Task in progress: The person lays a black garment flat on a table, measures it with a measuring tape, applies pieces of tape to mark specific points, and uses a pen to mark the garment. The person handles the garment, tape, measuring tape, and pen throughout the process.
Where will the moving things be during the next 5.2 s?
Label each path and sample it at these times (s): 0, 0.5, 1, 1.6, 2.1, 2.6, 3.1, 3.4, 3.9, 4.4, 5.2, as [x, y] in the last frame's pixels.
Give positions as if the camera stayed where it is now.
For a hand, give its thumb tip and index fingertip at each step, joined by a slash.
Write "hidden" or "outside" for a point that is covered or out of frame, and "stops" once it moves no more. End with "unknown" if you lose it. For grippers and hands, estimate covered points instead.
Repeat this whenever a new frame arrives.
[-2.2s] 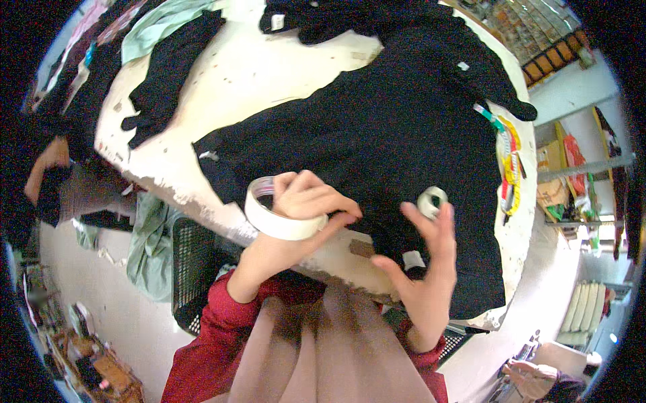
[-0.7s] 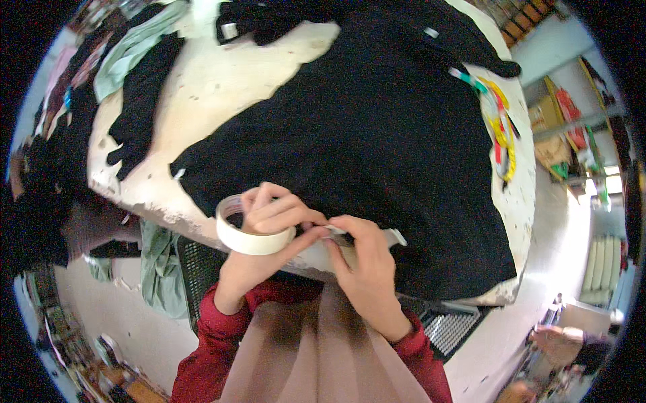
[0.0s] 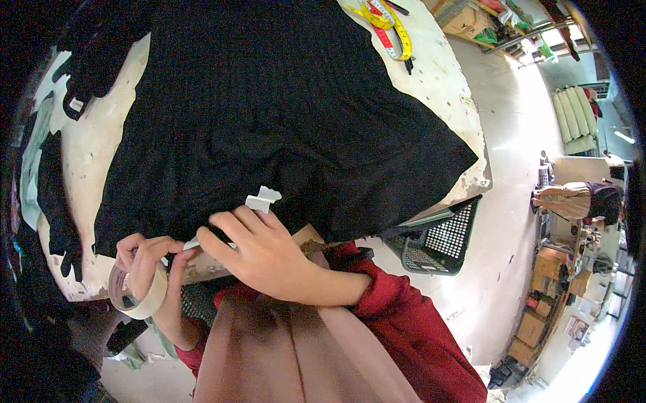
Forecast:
black ribbed short-sleeved top: [268, 131] [266, 128] [236, 121] [236, 121] [236, 121] [236, 121] [236, 121] [236, 121] [216, 131] [223, 152] [234, 140]
roll of masking tape: [137, 287] [140, 290] [164, 321] [168, 273] [163, 252] [201, 236] [205, 245] [272, 308] [84, 280] [64, 299] [186, 262]
small piece of masking tape: [192, 244] [167, 260] stops
small piece of masking tape: hidden hidden hidden hidden hidden hidden [274, 257] [354, 187] [429, 122] [413, 134] [264, 201]
left hand: [186, 252]/[176, 241] [174, 262]/[169, 251] [219, 326]/[218, 314] [230, 295]/[222, 280] [223, 272]/[218, 253] [247, 272]/[221, 233] [248, 278]/[244, 277] [282, 337]/[282, 345] [116, 246]/[102, 238] [84, 263]/[65, 236] [246, 251]/[241, 245]
right hand: [219, 255]/[206, 233] [222, 263]/[211, 249] [191, 332]/[174, 310] [202, 308]/[165, 271] [194, 278]/[176, 272] [246, 231]/[233, 235] [255, 261]/[299, 193] [432, 116]/[450, 95] [444, 124]/[452, 101] [396, 177]/[445, 141] [266, 235]/[244, 234]

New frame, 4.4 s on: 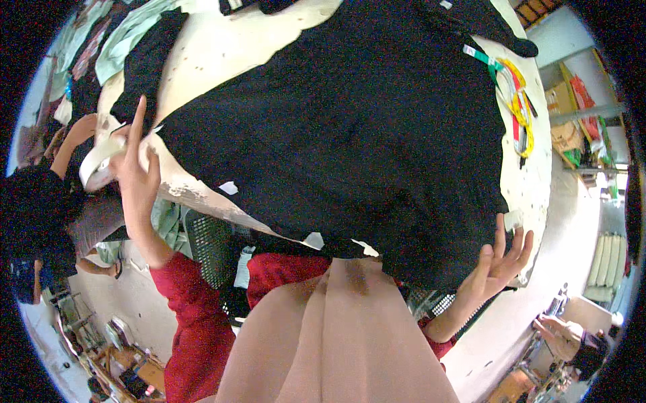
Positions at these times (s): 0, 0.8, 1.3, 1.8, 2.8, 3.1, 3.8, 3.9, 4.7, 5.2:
black ribbed short-sleeved top: [363, 141] [371, 136] [351, 92] [380, 84] [386, 139] [381, 141] [393, 129] [392, 128] [386, 124] [418, 154]
roll of masking tape: [103, 163] [284, 213] [314, 176] [343, 153] [188, 142] [190, 133] [312, 175] [315, 171] [314, 188] [295, 179]
small piece of masking tape: [512, 219] [404, 207] [420, 194] [431, 176] [459, 231] [460, 231] [465, 192] [459, 208] [408, 201] [375, 171]
left hand: [152, 145]/[151, 106] [347, 236]/[351, 229] [382, 238]/[376, 209] [379, 214]/[387, 193] [277, 143]/[285, 126] [276, 138]/[286, 121] [391, 193]/[390, 181] [392, 191]/[389, 183] [380, 204]/[387, 193] [360, 181]/[378, 174]
right hand: [487, 243]/[527, 234] [379, 233]/[389, 225] [391, 220]/[402, 212] [404, 207]/[450, 188] [413, 232]/[421, 233] [425, 233]/[449, 246] [431, 223]/[530, 216] [442, 224]/[539, 211] [410, 209]/[457, 168] [398, 194]/[409, 183]

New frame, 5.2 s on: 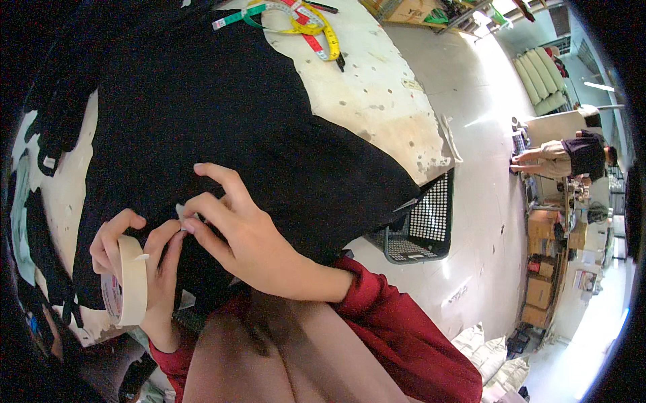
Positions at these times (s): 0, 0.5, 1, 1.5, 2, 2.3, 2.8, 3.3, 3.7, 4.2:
black ribbed short-sleeved top: [232, 151] [234, 147] [196, 159] [187, 152] [181, 154] [164, 166] [178, 202] [168, 165] [165, 164] [110, 163]
roll of masking tape: [123, 281] [118, 267] [52, 192] [46, 216] [48, 217] hidden [82, 160] [67, 144] [64, 154] [152, 124]
small piece of masking tape: [183, 214] [181, 229] [109, 154] [96, 165] [92, 172] [31, 140] [64, 210] stops
left hand: [173, 235]/[171, 223] [178, 231]/[174, 210] [108, 165]/[102, 164] [95, 173]/[87, 177] [82, 175]/[83, 185] [29, 146]/[28, 148] [145, 168]/[141, 134] [123, 124]/[126, 130] [124, 119]/[124, 107] [186, 159]/[169, 81]
right hand: [192, 226]/[191, 211] [192, 235]/[193, 220] [339, 163]/[339, 157] [331, 149]/[332, 146] [318, 151]/[324, 167] [227, 186]/[241, 173] [201, 160]/[200, 148] [315, 148]/[319, 140] [304, 137]/[299, 124] [201, 134]/[182, 76]

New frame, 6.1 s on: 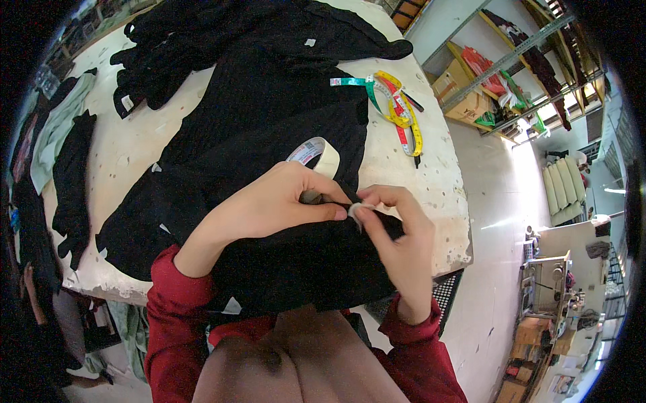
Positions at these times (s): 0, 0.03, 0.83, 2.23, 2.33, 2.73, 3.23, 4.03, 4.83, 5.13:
black ribbed short-sleeved top: [257, 166] [258, 165] [246, 171] [269, 195] [270, 205] [270, 205] [270, 205] [267, 137] [320, 217] [271, 186]
roll of masking tape: [314, 161] [315, 160] [302, 140] [272, 122] [288, 130] [297, 110] [337, 208] [293, 172] [228, 201] [244, 267]
small piece of masking tape: [356, 211] [357, 209] [355, 205] [309, 164] stops
small piece of masking tape: hidden hidden hidden hidden hidden hidden [476, 101] [368, 208] [367, 173] [334, 131]
left hand: [339, 217]/[343, 206] [340, 219]/[344, 207] [347, 206]/[345, 194] [296, 142]/[295, 82] [289, 148]/[289, 82] [293, 140]/[298, 85] [332, 203]/[334, 205] [350, 211]/[347, 194] [327, 203]/[332, 187] [331, 266]/[307, 250]
right hand: [365, 214]/[372, 203] [361, 212]/[368, 200] [355, 208]/[358, 198] [359, 186]/[368, 154] [333, 160]/[341, 120] [328, 126]/[330, 109] [461, 99]/[458, 101] [367, 211]/[375, 202] [363, 171]/[372, 184] [338, 108]/[353, 129]

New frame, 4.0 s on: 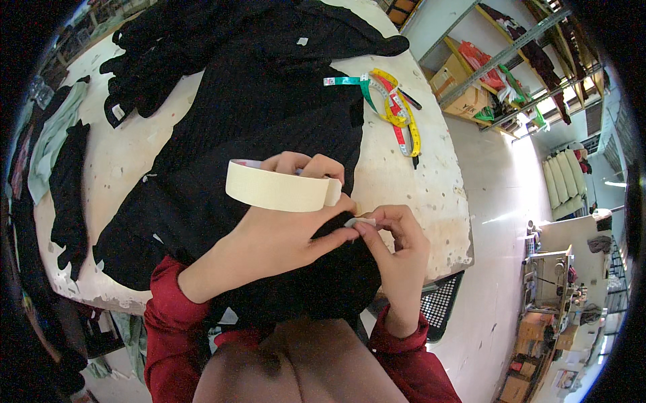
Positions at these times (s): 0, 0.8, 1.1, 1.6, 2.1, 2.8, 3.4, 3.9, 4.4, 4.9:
black ribbed short-sleeved top: [252, 151] [313, 233] [261, 203] [234, 190] [236, 202] [230, 196] [245, 204] stops
roll of masking tape: [282, 186] [211, 224] [234, 285] [194, 269] [171, 311] [177, 335] [156, 312] [266, 306] [290, 277] [280, 292]
small piece of masking tape: [360, 223] [350, 179] [316, 137] [350, 297] stops
left hand: [342, 226]/[338, 209] [317, 221]/[320, 206] [323, 282]/[298, 267] [286, 261]/[274, 254] [235, 274]/[226, 272] [218, 293]/[204, 284] [229, 335]/[203, 293] [295, 333]/[286, 296] [295, 307]/[302, 288] [305, 322]/[307, 312]
right hand: [360, 224]/[369, 215] [354, 183]/[365, 196] [324, 118]/[342, 139] [303, 247]/[293, 223] [396, 167]/[396, 161] [311, 217]/[305, 211] [343, 266]/[335, 263] [282, 323]/[278, 293] [326, 291]/[322, 289] [332, 327]/[350, 328]

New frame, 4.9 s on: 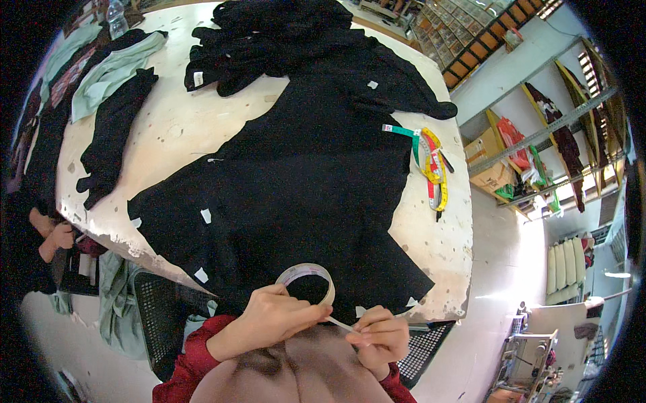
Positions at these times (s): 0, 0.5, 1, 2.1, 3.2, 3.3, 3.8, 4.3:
black ribbed short-sleeved top: [298, 201] [298, 201] [298, 201] [294, 259] [319, 137] [309, 165] [291, 216] [292, 208]
roll of masking tape: [305, 289] [337, 346] [458, 254] [453, 251] stops
small piece of masking tape: [341, 324] [385, 265] [477, 226] hidden [546, 165] [484, 202] [392, 156] [390, 123]
left hand: [319, 322]/[325, 313] [310, 372]/[330, 364] [104, 189]/[111, 181] [195, 186]/[195, 189] [154, 117]/[169, 101] [164, 187]/[179, 178] [228, 166]/[224, 145] [241, 118]/[240, 97]
right hand: [343, 331]/[362, 332] [370, 344]/[379, 293] [456, 252]/[481, 234] [407, 227]/[436, 202] [489, 205]/[524, 177] [439, 254]/[475, 212] [375, 199]/[404, 167] [368, 150]/[396, 125]

